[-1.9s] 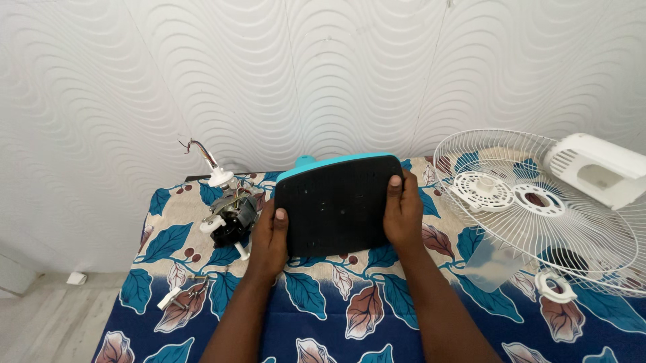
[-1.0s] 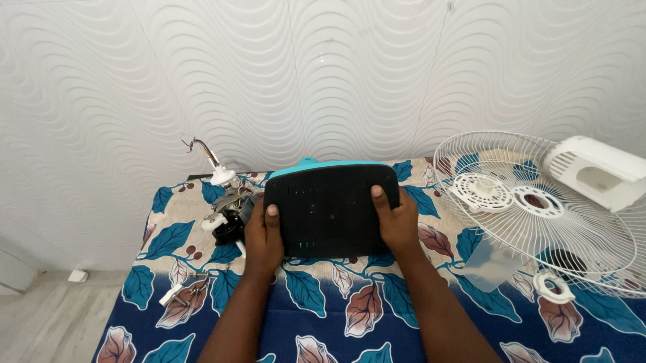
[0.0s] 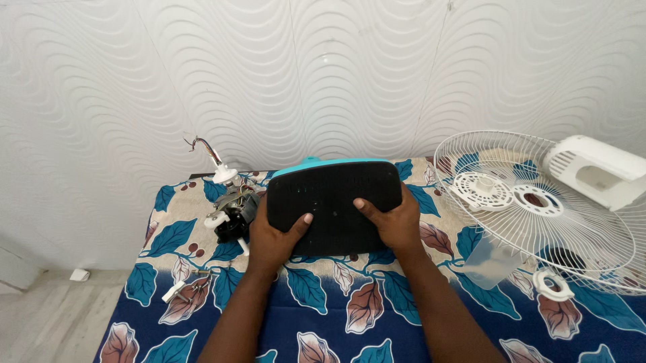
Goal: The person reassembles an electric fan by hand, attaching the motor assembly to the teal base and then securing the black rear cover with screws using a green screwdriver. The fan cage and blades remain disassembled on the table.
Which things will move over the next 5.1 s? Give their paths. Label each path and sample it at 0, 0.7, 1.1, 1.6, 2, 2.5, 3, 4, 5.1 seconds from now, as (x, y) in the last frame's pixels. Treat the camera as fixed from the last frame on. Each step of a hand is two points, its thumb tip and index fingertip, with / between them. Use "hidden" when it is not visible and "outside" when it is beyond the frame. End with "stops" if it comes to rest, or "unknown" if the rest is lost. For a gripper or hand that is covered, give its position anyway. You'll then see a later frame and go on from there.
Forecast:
left hand: (310, 216)/(288, 190) (306, 212)/(287, 194) (305, 212)/(285, 195) (302, 210)/(285, 192) (300, 235)/(276, 210) (259, 276)/(255, 273) (230, 286)/(222, 287) (211, 298)/(195, 293) (214, 284)/(210, 284)
right hand: (353, 201)/(372, 184) (345, 210)/(385, 171) (345, 210)/(385, 170) (353, 198)/(366, 191) stops

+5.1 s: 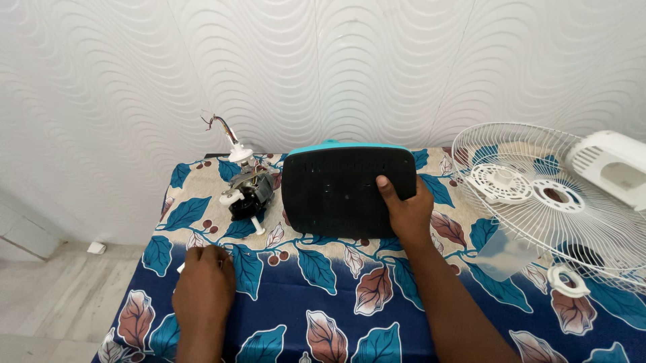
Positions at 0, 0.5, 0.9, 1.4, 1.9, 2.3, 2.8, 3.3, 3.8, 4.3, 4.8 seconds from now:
teal fan base with black cover: (348, 193) (350, 191) (366, 177) (369, 174) (362, 179) stops
left hand: (227, 260)/(223, 259) (269, 238)/(267, 230) (296, 195)/(295, 187) (299, 204)/(297, 193) (300, 202)/(299, 196) (299, 208)/(297, 198) (302, 206)/(297, 208) (306, 208)/(299, 207) (306, 209)/(299, 209) (308, 208)/(301, 209) (307, 208)/(298, 201)
right hand: (378, 177)/(386, 177) (382, 176)/(389, 175) (403, 169)/(406, 171) (405, 168)/(407, 168) (395, 171)/(402, 174) stops

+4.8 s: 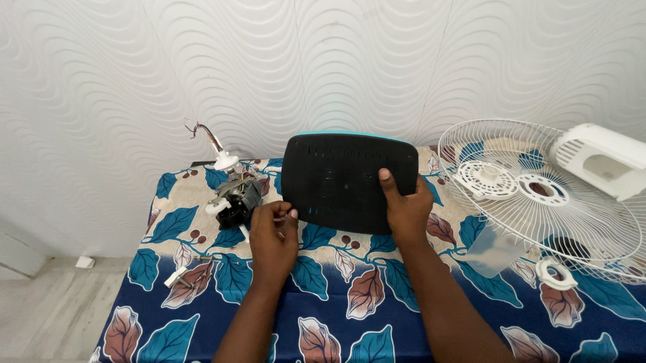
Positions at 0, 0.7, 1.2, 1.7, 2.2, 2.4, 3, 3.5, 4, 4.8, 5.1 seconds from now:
teal fan base with black cover: (349, 183) (346, 188) (329, 174) (320, 167) (324, 165) (322, 165) (313, 160) stops
green screwdriver: hidden hidden hidden (359, 199) (348, 213) (341, 222) (329, 224) stops
small metal screw: (292, 210) hidden hidden hidden (304, 219) (303, 219) (301, 216) (301, 216) (300, 216) hidden hidden
left hand: (295, 212)/(286, 206) (305, 187)/(300, 178) (291, 191)/(284, 181) (289, 190)/(278, 182) (304, 190)/(302, 192) (301, 188)/(301, 189) (297, 187)/(293, 189) stops
right hand: (381, 172)/(389, 175) (378, 175)/(394, 175) (386, 194)/(402, 185) (359, 206)/(356, 192) (342, 222)/(345, 214) (330, 230)/(334, 224) (324, 230)/(326, 219) (323, 231)/(322, 220) (320, 227)/(329, 218) (316, 223)/(329, 227) (322, 230)/(326, 220)

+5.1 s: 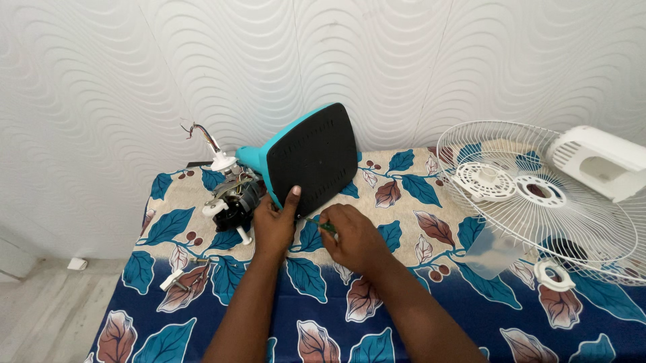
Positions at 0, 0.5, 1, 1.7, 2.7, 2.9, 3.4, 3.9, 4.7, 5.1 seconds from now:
teal fan base with black cover: (312, 159) (313, 160) (313, 160) (312, 160) (313, 159) (313, 159) (312, 160) (314, 160) (322, 172) (320, 175)
green screwdriver: (324, 226) (324, 226) (311, 223) (311, 222) (323, 228) (324, 228) (311, 223) (322, 225) (386, 186) (382, 184)
small metal screw: hidden hidden hidden hidden (300, 216) (300, 216) (299, 217) (301, 217) (291, 224) (286, 227)
left hand: (296, 188)/(292, 192) (298, 189)/(294, 189) (298, 189)/(295, 191) (296, 188)/(292, 190) (298, 188)/(293, 190) (297, 188)/(294, 188) (298, 189)/(294, 193) (298, 188)/(296, 190) (284, 190)/(275, 180) (286, 246)/(276, 220)
right hand: (320, 231)/(324, 221) (313, 225)/(326, 221) (312, 227)/(326, 230) (315, 227)/(325, 226) (315, 229)/(324, 227) (316, 228)/(326, 230) (313, 229)/(320, 224) (310, 225)/(317, 224) (356, 184)/(382, 186) (357, 189)/(376, 194)

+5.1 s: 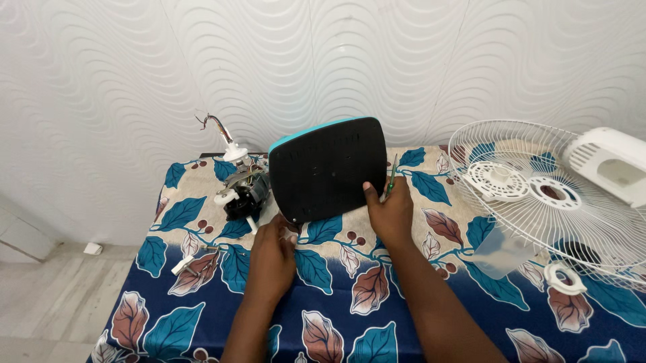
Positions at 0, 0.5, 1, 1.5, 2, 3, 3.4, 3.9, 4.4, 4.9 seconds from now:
left hand: (293, 238)/(284, 212) (237, 256)/(219, 246) (236, 257)/(229, 252) (218, 277)/(196, 268) (208, 284)/(189, 270) (219, 278)/(213, 277) (231, 280)/(214, 257) (238, 274)/(231, 272) (258, 259)/(254, 258) (329, 236)/(327, 235)

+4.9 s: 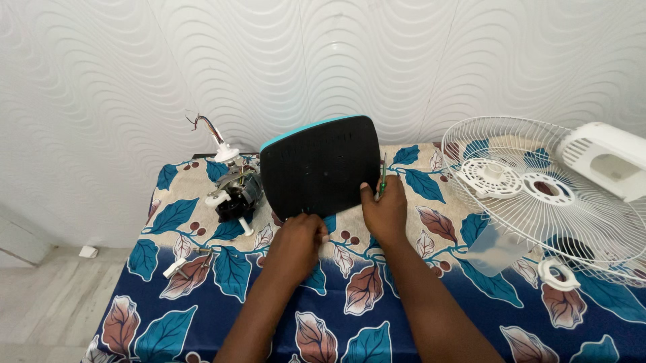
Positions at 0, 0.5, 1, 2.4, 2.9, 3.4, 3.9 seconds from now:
green screwdriver: (384, 179) (386, 180) (368, 183) (339, 210) (371, 193) (382, 187) (381, 185)
small metal screw: hidden (333, 223) (328, 215) (315, 200) (354, 179) (368, 170) (369, 169)
left hand: (323, 236)/(321, 234) (334, 226)/(332, 216) (322, 210)/(327, 208) (324, 209)/(326, 208) (300, 199)/(288, 195) (296, 190)/(270, 179) (292, 192)/(269, 178)
right hand: (363, 185)/(378, 189) (368, 179)/(379, 190) (354, 181)/(357, 199) (325, 212)/(326, 212) (365, 198)/(369, 192) (374, 192)/(380, 188) (371, 190)/(379, 188)

